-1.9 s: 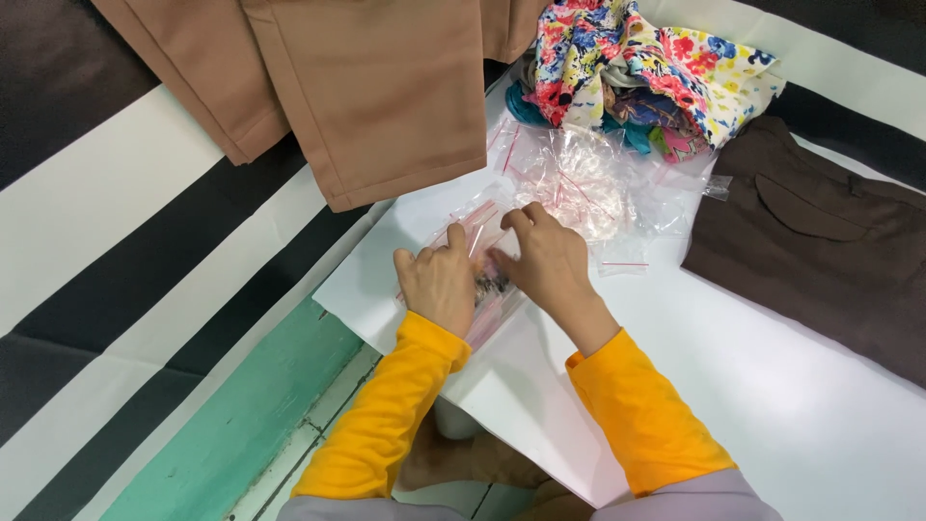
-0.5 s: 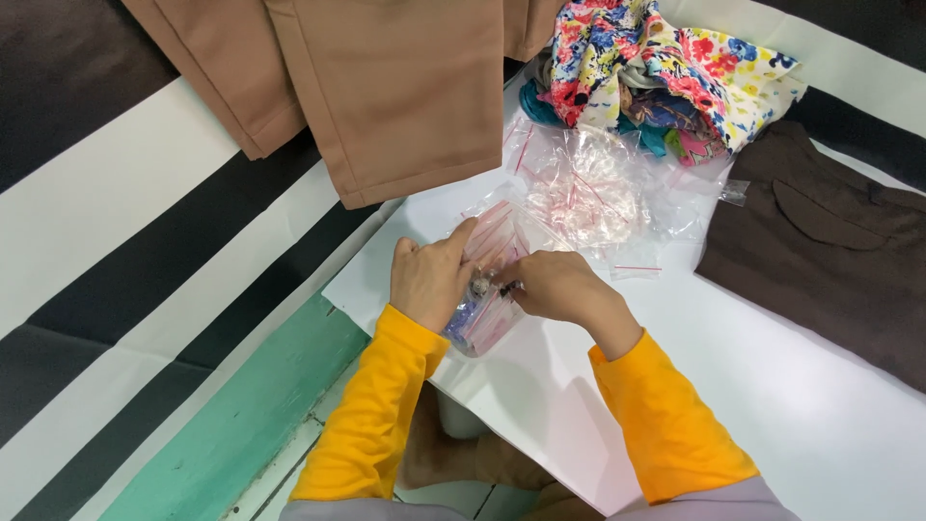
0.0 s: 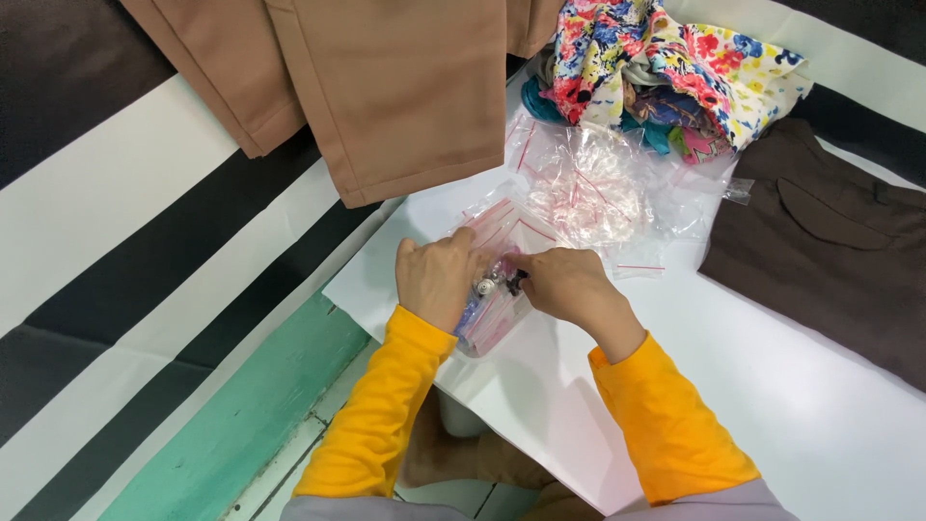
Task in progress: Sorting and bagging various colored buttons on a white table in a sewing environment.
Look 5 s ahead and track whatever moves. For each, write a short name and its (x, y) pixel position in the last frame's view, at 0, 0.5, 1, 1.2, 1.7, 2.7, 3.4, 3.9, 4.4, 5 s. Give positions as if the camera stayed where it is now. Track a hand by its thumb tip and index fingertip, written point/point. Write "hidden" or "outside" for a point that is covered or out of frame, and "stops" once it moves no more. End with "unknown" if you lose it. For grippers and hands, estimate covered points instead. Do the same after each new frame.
left hand: (477, 253)/(468, 246) (467, 261)/(461, 264) (496, 332)/(466, 294) (448, 315)/(447, 316) (451, 317)/(447, 313) (585, 353)/(587, 333) (783, 444)/(794, 412) outside outside outside
right hand: (532, 280)/(518, 264) (528, 287)/(512, 268) (533, 277)/(513, 227) (522, 276)/(513, 251) (527, 273)/(511, 225) (601, 358)/(596, 332) (842, 472)/(843, 442) outside outside outside

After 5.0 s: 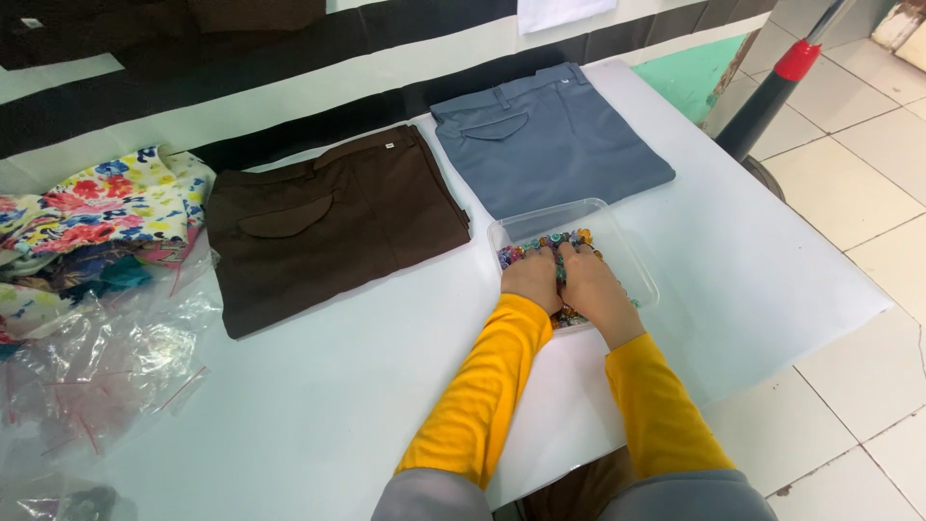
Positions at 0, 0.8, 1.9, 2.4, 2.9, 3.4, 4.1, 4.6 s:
left hand: (561, 295)/(545, 266) (546, 255)/(540, 234) (541, 247)/(545, 218) (556, 261)/(556, 238) (545, 281)/(538, 260) (547, 239)/(548, 232) (543, 279)/(539, 273) (528, 283)/(526, 284)
right hand: (564, 284)/(563, 256) (569, 243)/(566, 240) (565, 241)/(553, 232) (569, 266)/(554, 233) (558, 275)/(550, 249) (582, 247)/(566, 232) (544, 314)/(540, 280) (536, 300)/(529, 283)

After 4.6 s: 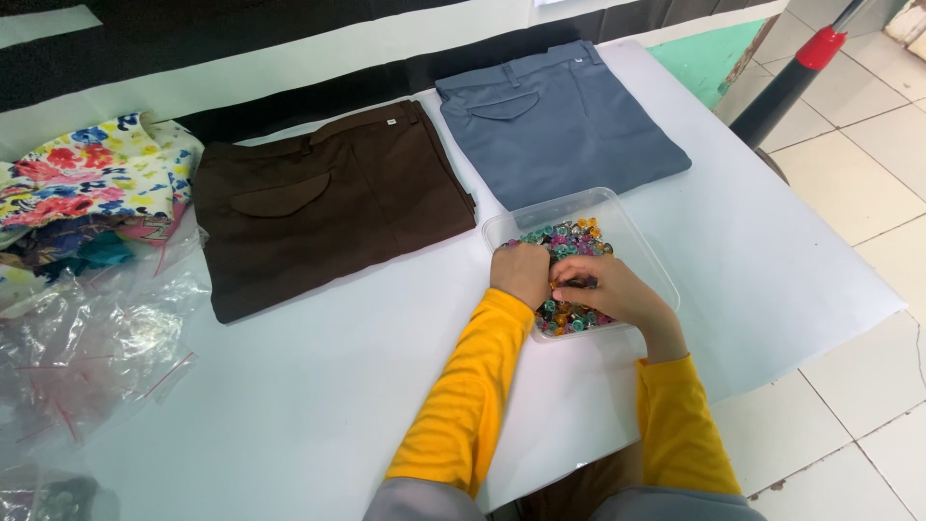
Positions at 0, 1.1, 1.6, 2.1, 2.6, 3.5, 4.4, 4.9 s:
small black button: hidden hidden hidden hidden hidden hidden (621, 252) (554, 267)
left hand: (540, 276)/(538, 277) (553, 315)/(547, 300) (544, 299)/(543, 289) (537, 278)/(541, 270) (535, 294)/(542, 288) (571, 257)/(575, 243) (551, 255)/(556, 241) (525, 267)/(528, 271)
right hand: (553, 295)/(545, 277) (557, 292)/(556, 260) (552, 298)/(542, 270) (547, 317)/(564, 315) (541, 316)/(549, 309) (596, 252)/(571, 229) (630, 255)/(610, 213) (595, 265)/(591, 252)

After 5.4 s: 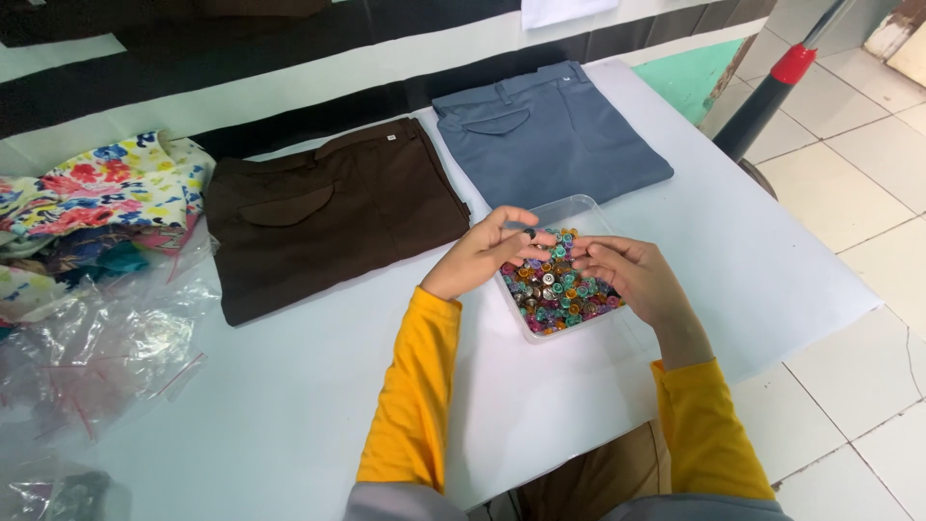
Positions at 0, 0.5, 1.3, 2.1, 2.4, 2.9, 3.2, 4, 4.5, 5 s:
small black button: (531, 233) (359, 293) (380, 307) stops
small black button: (489, 279) (429, 293) (402, 298) stops
left hand: (524, 237)/(539, 223) (359, 300)/(358, 290) (380, 312)/(382, 304) (376, 316)/(378, 306) (374, 317)/(376, 301) (435, 341)/(437, 316) (527, 287)/(530, 236) (528, 284)/(525, 255) (528, 259)/(534, 245) (523, 240)/(538, 229)
right hand: (591, 249)/(575, 243) (434, 301)/(424, 273) (404, 299)/(397, 294) (411, 299)/(402, 290) (409, 301)/(401, 286) (448, 333)/(434, 328) (518, 303)/(515, 257) (534, 289)/(539, 253) (548, 259)/(544, 237) (567, 264)/(549, 229)

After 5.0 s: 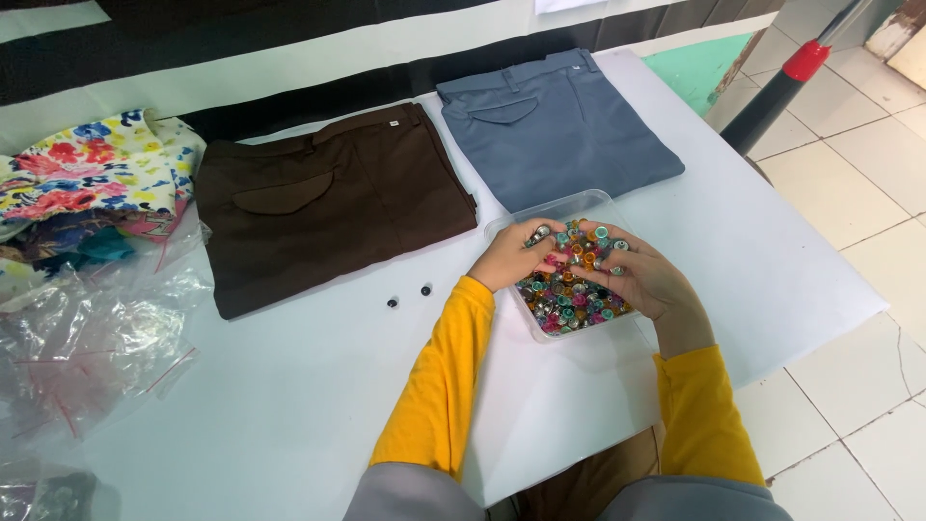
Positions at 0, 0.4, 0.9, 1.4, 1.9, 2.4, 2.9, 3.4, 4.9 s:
left hand: (553, 239)/(567, 228) (549, 234)/(560, 221) (555, 228)/(568, 217) (572, 280)/(577, 245) (552, 307)/(552, 281) (570, 275)/(558, 248) (573, 258)/(570, 237) (577, 262)/(573, 247) (586, 247)/(579, 243)
right hand: (599, 265)/(580, 228) (613, 257)/(590, 221) (628, 232)/(598, 216) (589, 257)/(570, 227) (583, 328)/(570, 265) (585, 280)/(574, 245) (597, 251)/(589, 237) (581, 244)/(572, 243) (601, 249)/(587, 248)

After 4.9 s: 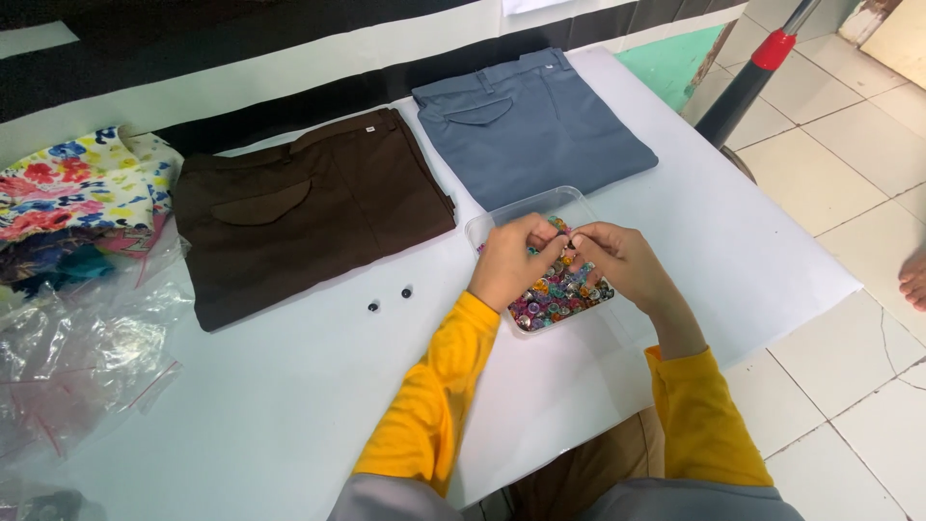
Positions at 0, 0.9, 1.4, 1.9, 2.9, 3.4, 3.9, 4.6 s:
small black button: hidden (319, 333) (289, 335) stops
small black button: (570, 243) (390, 301) (341, 316) (333, 319) stops
left hand: (563, 241)/(556, 237) (322, 341)/(323, 331) (288, 341)/(290, 331) (286, 339)/(287, 328) (287, 342)/(287, 330) (286, 342)/(286, 330) (295, 341)/(287, 317) (524, 321)/(528, 300)
right hand: (577, 242)/(564, 242) (382, 317)/(374, 299) (338, 325)/(326, 318) (328, 328)/(317, 318) (321, 331)/(311, 314) (355, 314)/(347, 305) (358, 310)/(344, 294) (517, 333)/(522, 296)

